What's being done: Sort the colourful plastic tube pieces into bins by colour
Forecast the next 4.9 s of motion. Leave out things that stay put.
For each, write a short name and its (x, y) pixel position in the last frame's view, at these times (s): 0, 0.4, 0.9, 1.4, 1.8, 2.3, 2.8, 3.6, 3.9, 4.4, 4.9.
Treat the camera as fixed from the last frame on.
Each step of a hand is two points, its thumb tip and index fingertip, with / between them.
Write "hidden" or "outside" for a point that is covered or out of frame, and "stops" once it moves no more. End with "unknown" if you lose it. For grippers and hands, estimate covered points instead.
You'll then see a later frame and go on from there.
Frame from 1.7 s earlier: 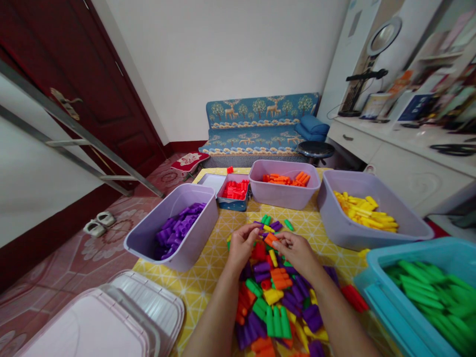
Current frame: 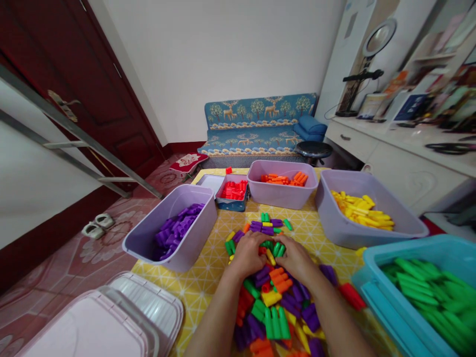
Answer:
green tube piece: (279, 249) (289, 235) (435, 249) hidden hidden hidden hidden hidden hidden hidden hidden
green tube piece: hidden hidden hidden (270, 237) (277, 241) (278, 243) (417, 240) hidden hidden hidden hidden
green tube piece: hidden hidden hidden hidden hidden hidden hidden hidden (277, 238) (273, 233) (398, 239)
left hand: (260, 255)/(275, 240) (264, 247)/(274, 240) (267, 248)/(280, 244) (262, 240)/(273, 230) (267, 241)/(274, 235) (267, 246)/(272, 236) (268, 243)/(272, 237) (267, 245)/(270, 232) (268, 246)/(275, 230) (269, 238)/(270, 238) (265, 237)/(269, 230)
right hand: (281, 258)/(270, 240) (281, 238)/(283, 231) (447, 253)/(413, 224) (283, 238)/(281, 223) (279, 247)/(277, 243) (281, 246)/(282, 248) (408, 236)/(393, 231) (286, 238)/(276, 221) (281, 243)/(275, 238) (274, 243)/(272, 237) (394, 235)/(381, 231)

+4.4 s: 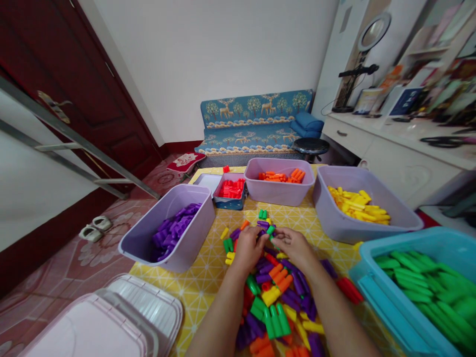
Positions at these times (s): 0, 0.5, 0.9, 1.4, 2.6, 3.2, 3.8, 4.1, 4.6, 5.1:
green tube piece: (271, 231) (393, 233) hidden hidden hidden hidden hidden hidden hidden hidden
purple tube piece: hidden hidden hidden (267, 233) (273, 232) (239, 217) hidden hidden hidden hidden
single yellow tube: hidden hidden hidden hidden (283, 227) (275, 233) (274, 233) (274, 234) hidden hidden
bunch of yellow tube pieces: hidden hidden hidden hidden hidden (253, 237) (253, 237) (253, 236) (261, 234) (273, 234)
left hand: (267, 236)/(268, 236) (263, 235)/(267, 228) (266, 240)/(270, 231) (266, 246)/(271, 227) (274, 242)/(271, 226) (237, 218)/(237, 210) (188, 216)/(188, 213) (259, 243)/(254, 225) (263, 239)/(265, 226) (269, 240)/(266, 229)
right hand: (272, 241)/(270, 234) (389, 229)/(376, 226) (342, 217)/(335, 213) (282, 247)/(270, 233) (279, 236)/(276, 222) (277, 236)/(274, 230) (276, 237)/(273, 230) (276, 238)/(273, 230) (274, 235)/(273, 228) (271, 239)/(272, 233)

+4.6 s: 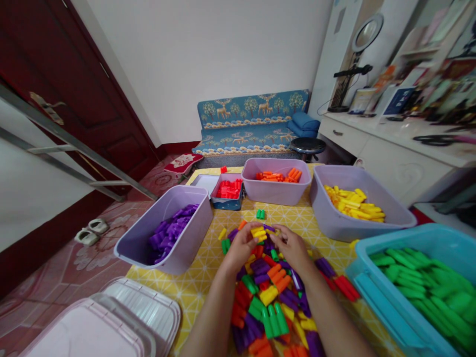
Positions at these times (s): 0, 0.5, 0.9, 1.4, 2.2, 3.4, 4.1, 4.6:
bunch of yellow tube pieces: (259, 234) (271, 234) (340, 200) hidden hidden hidden hidden hidden
red tube piece: hidden hidden hidden hidden (256, 246) (263, 229) (274, 211) (283, 208)
left hand: (261, 239)/(262, 226) (266, 240)/(263, 229) (262, 237)/(262, 232) (250, 233)/(251, 231) (257, 261)/(258, 247) (259, 229)/(261, 226) (258, 234)/(260, 227) (260, 238)/(264, 231)
right hand: (272, 235)/(271, 228) (268, 238)/(270, 233) (333, 211)/(338, 207) (285, 228)/(282, 223) (272, 257)/(265, 234) (271, 233)/(268, 231) (281, 232)/(275, 221) (283, 228)/(280, 214)

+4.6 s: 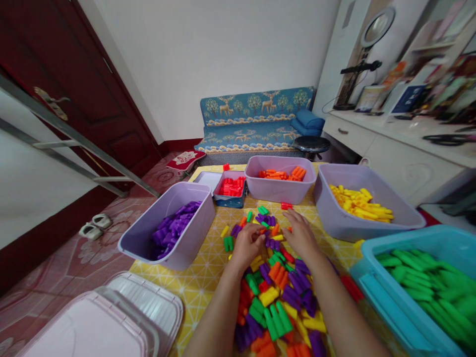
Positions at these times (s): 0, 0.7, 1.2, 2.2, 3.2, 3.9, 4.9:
red tube piece: (286, 206) (283, 217) (272, 239) hidden hidden hidden hidden
purple tube piece: hidden hidden hidden (270, 235) (180, 216) hidden hidden
yellow tube piece: hidden hidden hidden hidden hidden (267, 243) (378, 209)
left hand: (263, 236)/(266, 229) (262, 236)/(265, 230) (266, 238)/(268, 226) (267, 235)/(267, 229) (184, 213)/(180, 211) (258, 244)/(269, 232) (266, 240)/(270, 237)
right hand: (286, 227)/(283, 212) (280, 219)/(280, 216) (272, 240)/(270, 237) (275, 240)/(271, 239) (279, 225)/(277, 229) (274, 239)/(269, 229) (340, 208)/(341, 206)

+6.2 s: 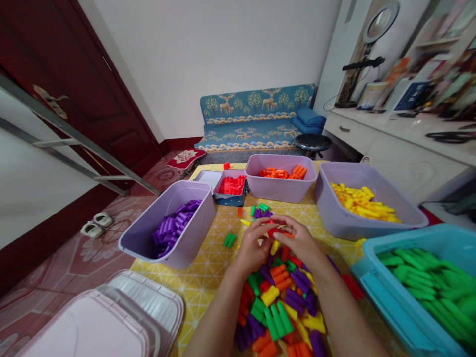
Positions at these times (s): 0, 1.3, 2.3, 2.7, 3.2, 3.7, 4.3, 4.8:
green tube piece: hidden hidden hidden hidden hidden (277, 231) (273, 236) (290, 228)
pile of mixed-colour tube pieces: (276, 285) (282, 291) (279, 249) stops
left hand: (272, 237)/(281, 226) outside/(253, 309) (271, 248)/(274, 227) (268, 243)/(267, 225) (271, 245)/(272, 228) (275, 245)/(276, 238) (269, 243)/(270, 230) (269, 242)/(272, 232)
right hand: (275, 233)/(271, 219) outside/(324, 322) (272, 240)/(276, 222) (281, 239)/(285, 223) (275, 244)/(270, 235) (281, 238)/(278, 219) (279, 241)/(274, 233) (293, 235)/(294, 227)

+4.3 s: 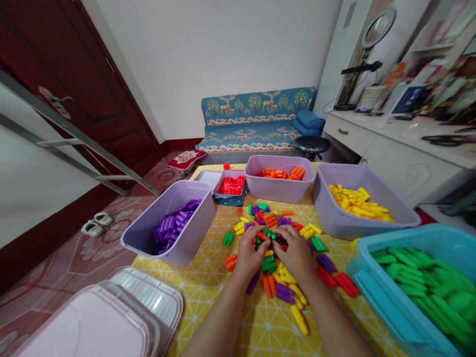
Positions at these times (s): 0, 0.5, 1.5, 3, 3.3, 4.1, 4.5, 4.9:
green tube piece: (271, 235) (287, 227) hidden hidden hidden hidden hidden hidden
left hand: (267, 242)/(268, 229) (266, 240)/(269, 230) (259, 242)/(264, 226) (197, 208)/(196, 204) (186, 213)/(186, 211) (264, 242)/(265, 217) (264, 238)/(266, 223) (262, 240)/(264, 224)
right hand: (276, 240)/(271, 232) (290, 234)/(291, 225) (285, 234)/(287, 219) (271, 244)/(266, 240) (271, 244)/(266, 240) (275, 243)/(271, 222) (274, 248)/(263, 232) (272, 250)/(263, 239)

